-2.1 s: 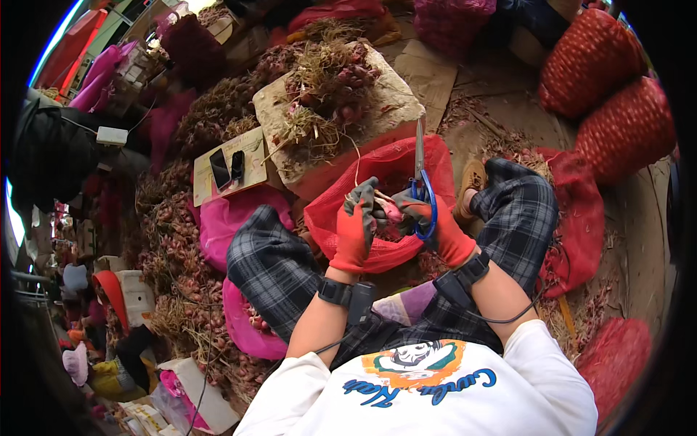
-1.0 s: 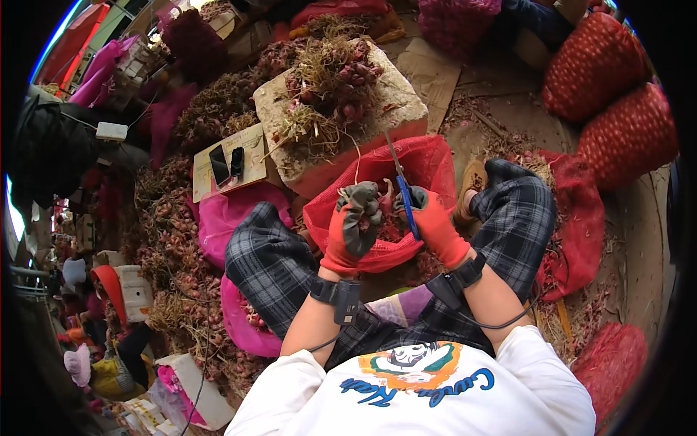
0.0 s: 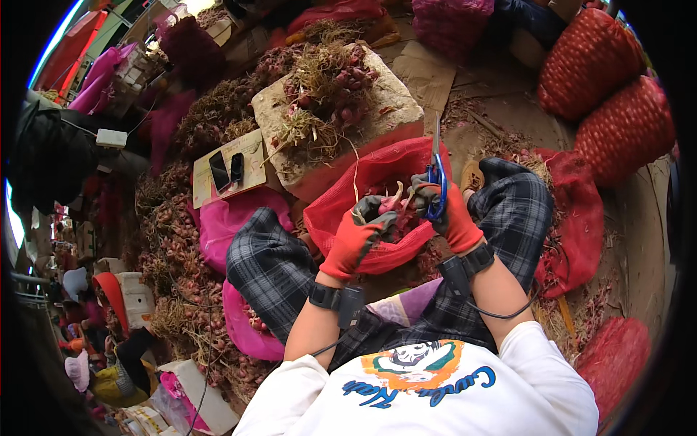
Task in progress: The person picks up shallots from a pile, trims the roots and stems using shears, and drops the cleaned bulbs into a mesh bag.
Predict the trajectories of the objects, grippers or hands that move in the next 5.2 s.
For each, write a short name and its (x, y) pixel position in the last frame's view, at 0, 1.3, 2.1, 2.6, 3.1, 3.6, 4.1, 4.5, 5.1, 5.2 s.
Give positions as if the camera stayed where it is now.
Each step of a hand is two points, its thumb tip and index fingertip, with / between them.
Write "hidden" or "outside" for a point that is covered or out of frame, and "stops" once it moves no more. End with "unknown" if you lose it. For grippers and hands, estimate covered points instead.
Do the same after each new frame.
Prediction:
blue-handled shears: (437, 166) (421, 180) (393, 212) (454, 174) (469, 152) (439, 132) (452, 132) (392, 206) (407, 197) (415, 200)
pink shallot with pale stem: (390, 204) (311, 251) hidden hidden hidden hidden hidden hidden (389, 232) (393, 233)
left hand: (388, 226)/(390, 204) (294, 255)/(315, 241) (274, 251)/(282, 227) (201, 333)/(202, 319) (203, 276)/(210, 258) (390, 261)/(383, 254) (381, 242)/(370, 234) (363, 225)/(368, 220) (373, 216)/(387, 215) (369, 214)/(383, 210)
right hand: (422, 183)/(417, 178) (417, 202)/(410, 197) (387, 237)/(380, 225) (450, 181)/(429, 193) (460, 162)/(442, 162) (427, 147)/(420, 143) (438, 149)/(435, 140) (399, 220)/(405, 211) (406, 222)/(395, 219) (411, 228)/(401, 221)

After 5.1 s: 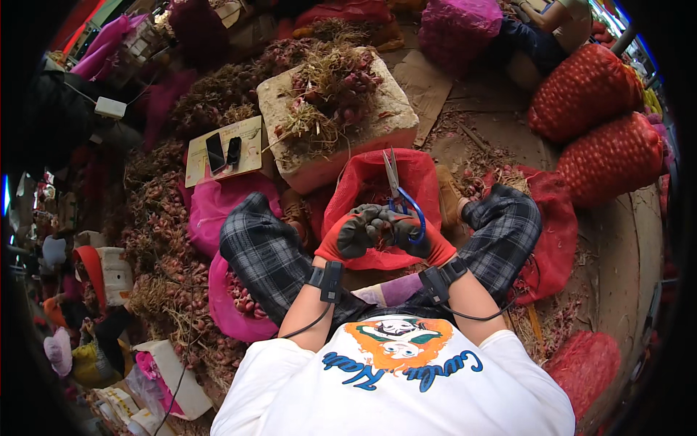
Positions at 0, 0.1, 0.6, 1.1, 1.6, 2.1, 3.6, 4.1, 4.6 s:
blue-handled shears: (397, 194) (404, 197) (436, 201) (411, 199) (412, 198) (389, 212) (402, 238) (403, 242) (403, 243)
pink shallot with pale stem: (378, 223) (381, 225) (427, 220) (387, 226) (386, 227) (379, 232) (363, 219) stops
left hand: (365, 208)/(377, 208) (362, 206)/(374, 204) (374, 216)/(369, 197) (375, 229)/(380, 225) (379, 227)/(383, 219) (384, 238)/(384, 221) (363, 220)/(362, 211) (364, 226)/(351, 203) (363, 224)/(350, 202)
right hand: (395, 216)/(384, 212) (399, 222)/(389, 215) (436, 210)/(432, 216) (397, 227)/(402, 212) (394, 219)/(394, 209) (390, 227)/(391, 211) (398, 258)/(413, 241) (399, 264)/(407, 249) (403, 259)/(405, 253)

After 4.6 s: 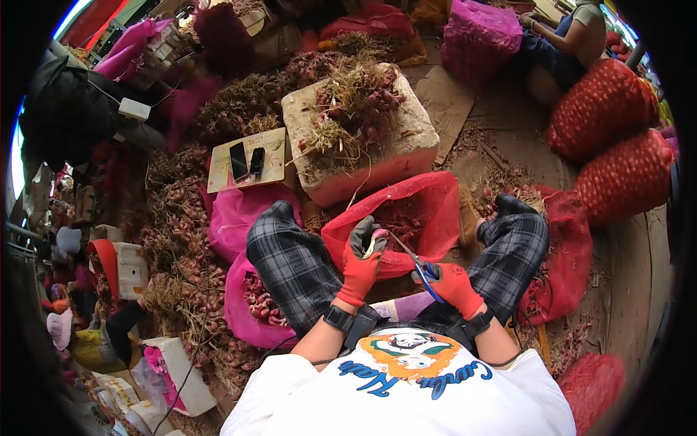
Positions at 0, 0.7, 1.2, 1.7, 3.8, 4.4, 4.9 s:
blue-handled shears: (418, 263) (439, 242) (471, 245) (457, 246) (453, 252) (455, 253) (458, 257)
left hand: (381, 242)/(369, 220) (269, 308)/(256, 304) (307, 377)/(301, 377) (311, 357)/(305, 357) (329, 349)/(325, 347) (321, 363)/(317, 361) (318, 375)/(315, 373)
right hand: (417, 278)/(420, 272) (433, 257)/(443, 249) (462, 257)/(461, 251) (450, 259)/(455, 253) (443, 269)/(454, 256) (445, 272)/(454, 258) (449, 269)/(456, 259)

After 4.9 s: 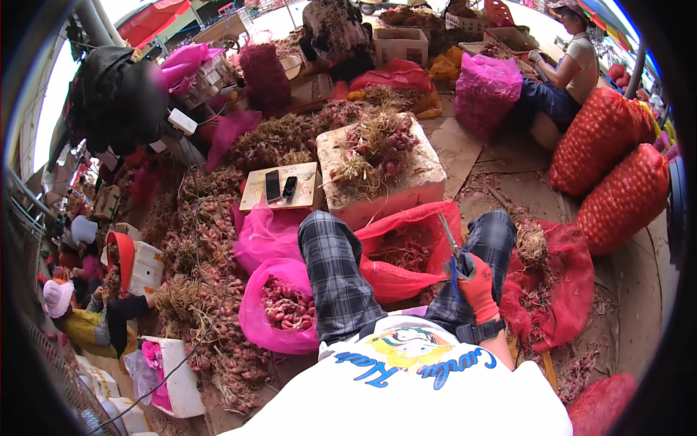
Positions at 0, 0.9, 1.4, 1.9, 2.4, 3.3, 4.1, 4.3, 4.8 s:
blue-handled shears: (456, 254) (445, 157) (427, 192) (371, 183) (371, 189) (355, 198) (379, 204) (427, 201) (415, 221)
small shallot cluster with dry roots: hidden hidden hidden hidden hidden (330, 189) (328, 164) (374, 196) (401, 245)
left hand: (323, 376)/(320, 376) (269, 190)/(274, 186) (335, 189)/(330, 171) (342, 184)/(336, 180) (337, 184)/(340, 179) (330, 198)/(327, 182) (314, 161)/(326, 161) (360, 184)/(376, 186) (397, 231)/(405, 244)
right hand: (449, 264)/(456, 257) (450, 152)/(434, 162) (422, 196)/(421, 202) (369, 184)/(369, 195) (367, 190)/(384, 197) (352, 200)/(357, 218) (376, 207)/(378, 220) (411, 216)/(410, 216) (403, 244)/(404, 238)

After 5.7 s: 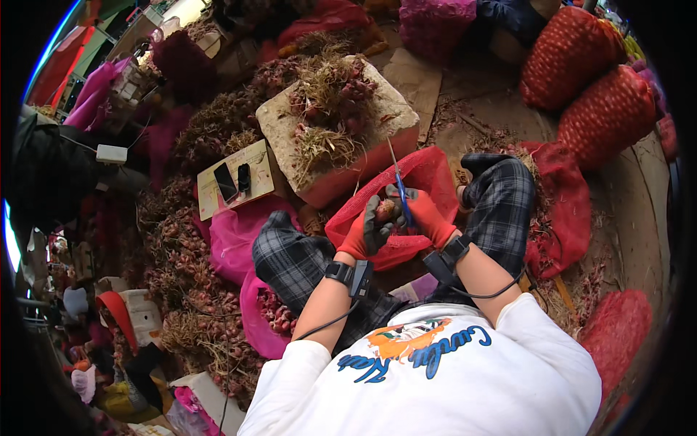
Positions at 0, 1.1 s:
blue-handled shears: (399, 181) (421, 218)
left hand: (389, 221)/(390, 208) (359, 181)/(378, 194)
right hand: (395, 197)/(392, 200) (424, 234)/(437, 225)

